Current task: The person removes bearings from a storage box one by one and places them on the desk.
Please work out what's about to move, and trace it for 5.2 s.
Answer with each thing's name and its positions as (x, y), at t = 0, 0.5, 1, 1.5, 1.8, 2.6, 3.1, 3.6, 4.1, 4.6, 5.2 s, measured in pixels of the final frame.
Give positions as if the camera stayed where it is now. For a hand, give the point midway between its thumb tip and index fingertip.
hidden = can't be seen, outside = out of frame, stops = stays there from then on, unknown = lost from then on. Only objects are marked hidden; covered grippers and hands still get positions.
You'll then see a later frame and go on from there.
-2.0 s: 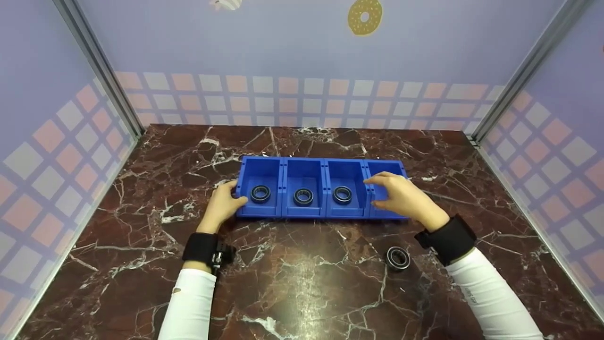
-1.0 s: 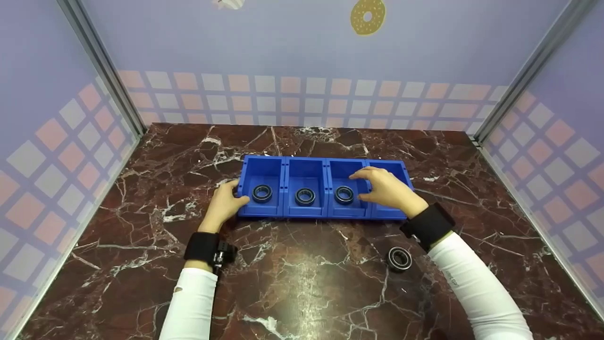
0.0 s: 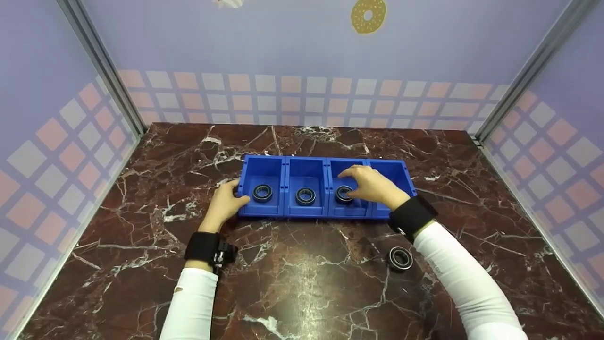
right hand: (340, 182) (336, 185) (336, 187) (338, 191) (341, 193) (339, 194) (339, 195) (339, 194) (339, 194) (337, 192) (337, 188)

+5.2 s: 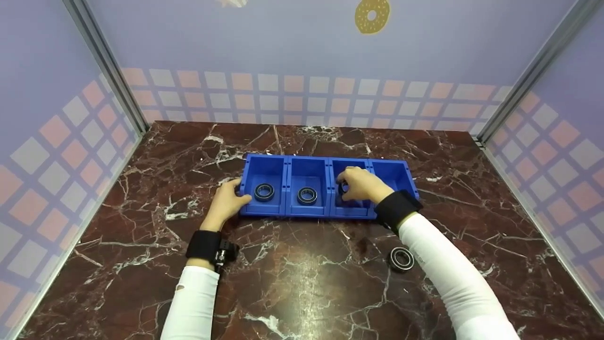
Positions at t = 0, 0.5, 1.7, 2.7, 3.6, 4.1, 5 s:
black and steel ball bearing: (345, 187) (348, 184) (353, 181) (355, 196) (358, 210) (360, 218) (359, 237)
right hand: (338, 188) (338, 185) (344, 181) (345, 197) (349, 210) (349, 220) (352, 238)

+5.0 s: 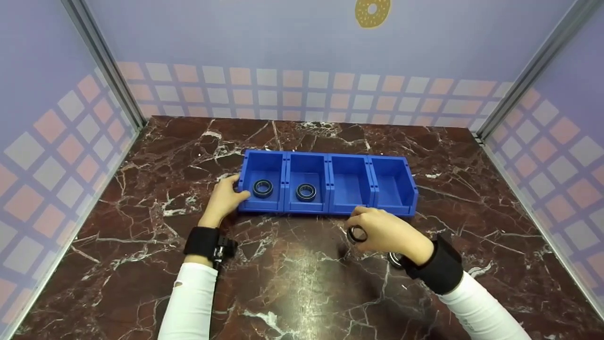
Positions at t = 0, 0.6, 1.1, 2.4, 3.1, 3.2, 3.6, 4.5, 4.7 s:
black and steel ball bearing: (358, 233) (354, 244) (352, 250) (351, 256) stops
right hand: (351, 235) (351, 246) (346, 251) stops

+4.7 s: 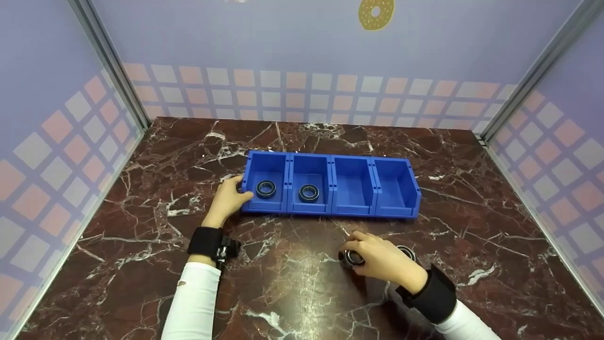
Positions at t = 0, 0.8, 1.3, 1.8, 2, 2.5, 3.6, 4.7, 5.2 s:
right hand: (346, 256) (361, 232) (380, 219) (399, 211) (405, 208) (417, 202) (408, 192) (404, 190) (404, 188)

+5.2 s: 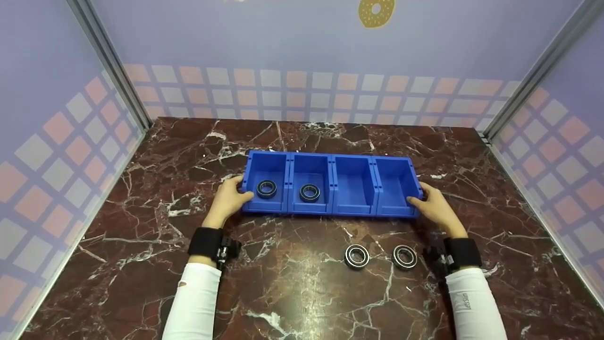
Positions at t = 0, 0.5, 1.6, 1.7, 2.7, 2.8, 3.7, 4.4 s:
left hand: (244, 180) (245, 180) (248, 180) (249, 180) (245, 177) (245, 176) (256, 170) (278, 167)

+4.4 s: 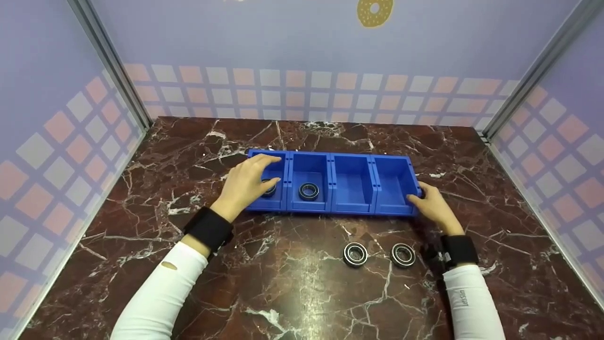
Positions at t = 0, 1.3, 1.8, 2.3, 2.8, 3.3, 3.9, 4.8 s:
left hand: (277, 165) (313, 177) (313, 181) (313, 185) stops

